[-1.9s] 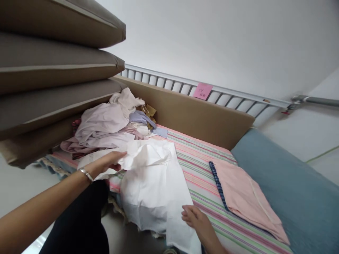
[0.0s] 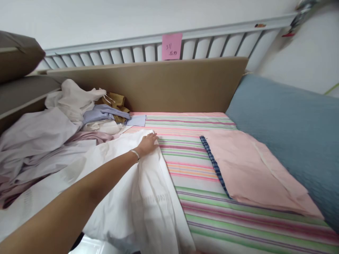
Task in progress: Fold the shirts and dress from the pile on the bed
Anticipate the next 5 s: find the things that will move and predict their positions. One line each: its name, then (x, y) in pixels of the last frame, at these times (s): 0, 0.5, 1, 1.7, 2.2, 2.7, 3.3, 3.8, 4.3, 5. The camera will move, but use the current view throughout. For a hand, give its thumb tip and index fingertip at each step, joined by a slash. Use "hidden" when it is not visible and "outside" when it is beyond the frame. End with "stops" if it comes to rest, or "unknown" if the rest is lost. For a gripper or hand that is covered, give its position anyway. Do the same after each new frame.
white button-up shirt: (132, 194) (129, 189) (126, 189) (123, 182) (128, 184) (119, 184) (125, 184) (127, 184) (126, 189) (124, 195)
left hand: (156, 145)/(158, 140) (134, 188)/(134, 186) (138, 194)/(135, 188) (139, 186)/(134, 191) (136, 193)/(132, 194) (132, 187)/(129, 192) (146, 197)/(149, 182) (147, 201)/(150, 182) (148, 201)/(151, 184) (140, 214)/(141, 194)

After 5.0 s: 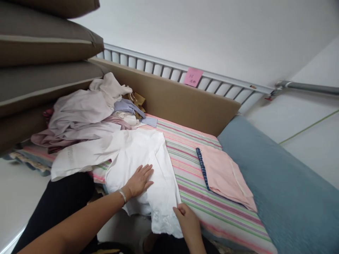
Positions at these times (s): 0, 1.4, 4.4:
white button-up shirt: (142, 168) (140, 167) (150, 178)
left hand: (152, 182)/(154, 171) (143, 186)/(146, 183) unknown
right hand: (176, 207)/(177, 214) (157, 165)/(159, 158) (171, 126)/(172, 126)

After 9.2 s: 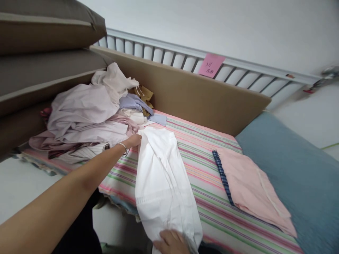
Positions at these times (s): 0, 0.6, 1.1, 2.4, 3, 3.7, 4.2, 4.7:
white button-up shirt: (164, 187) (166, 186) (165, 186) outside (145, 206) (152, 173) stops
left hand: (145, 139)/(143, 141) (146, 133)/(147, 135) (134, 155)/(134, 155) outside (105, 241)/(116, 242) (138, 137)/(139, 140) (143, 137)/(139, 141) (144, 137)/(144, 139)

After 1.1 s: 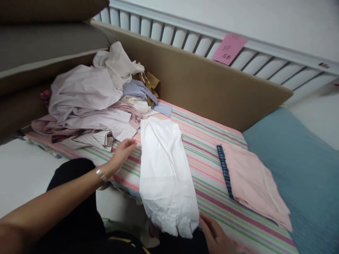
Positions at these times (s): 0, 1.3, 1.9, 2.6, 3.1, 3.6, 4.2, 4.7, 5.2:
white button-up shirt: (166, 176) (138, 244) (147, 196) (154, 163) (155, 163) stops
left hand: (137, 145)/(136, 145) outside (106, 229)/(117, 230) (142, 127)/(142, 130) (146, 127)/(142, 131) (147, 128)/(147, 129) (148, 124)/(145, 124) (147, 124)/(145, 128) (147, 128)/(142, 132)

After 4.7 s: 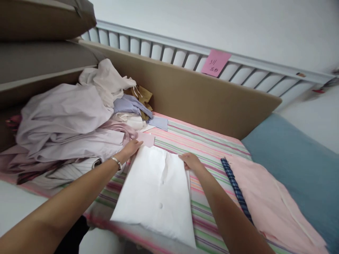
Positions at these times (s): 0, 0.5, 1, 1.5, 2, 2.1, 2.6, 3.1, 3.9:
left hand: (143, 143)/(141, 148) (144, 148)/(138, 153) (140, 143)/(141, 145) (139, 150)/(138, 151) (161, 172)/(165, 164) (160, 174)/(162, 164) (155, 169)/(155, 158) (168, 163)/(167, 164) (153, 174)/(152, 163)
right hand: (179, 157)/(181, 159) (179, 158)/(181, 166) (187, 156)/(187, 163) (185, 163)/(184, 166) (174, 176)/(175, 167) (169, 181)/(173, 170) (171, 182)/(175, 172) (177, 186)/(183, 176) (191, 183)/(189, 177)

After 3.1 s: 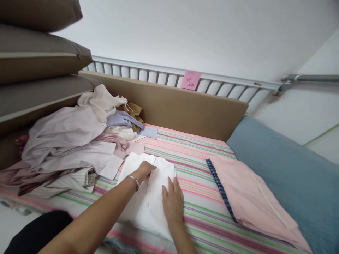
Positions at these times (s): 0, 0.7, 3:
white button-up shirt: (148, 194) (148, 194) (155, 213)
left hand: (155, 167)/(154, 168) (141, 178)/(141, 168) (47, 240)/(59, 223)
right hand: (164, 187)/(170, 178) (176, 183)/(176, 178) (165, 234)/(170, 223)

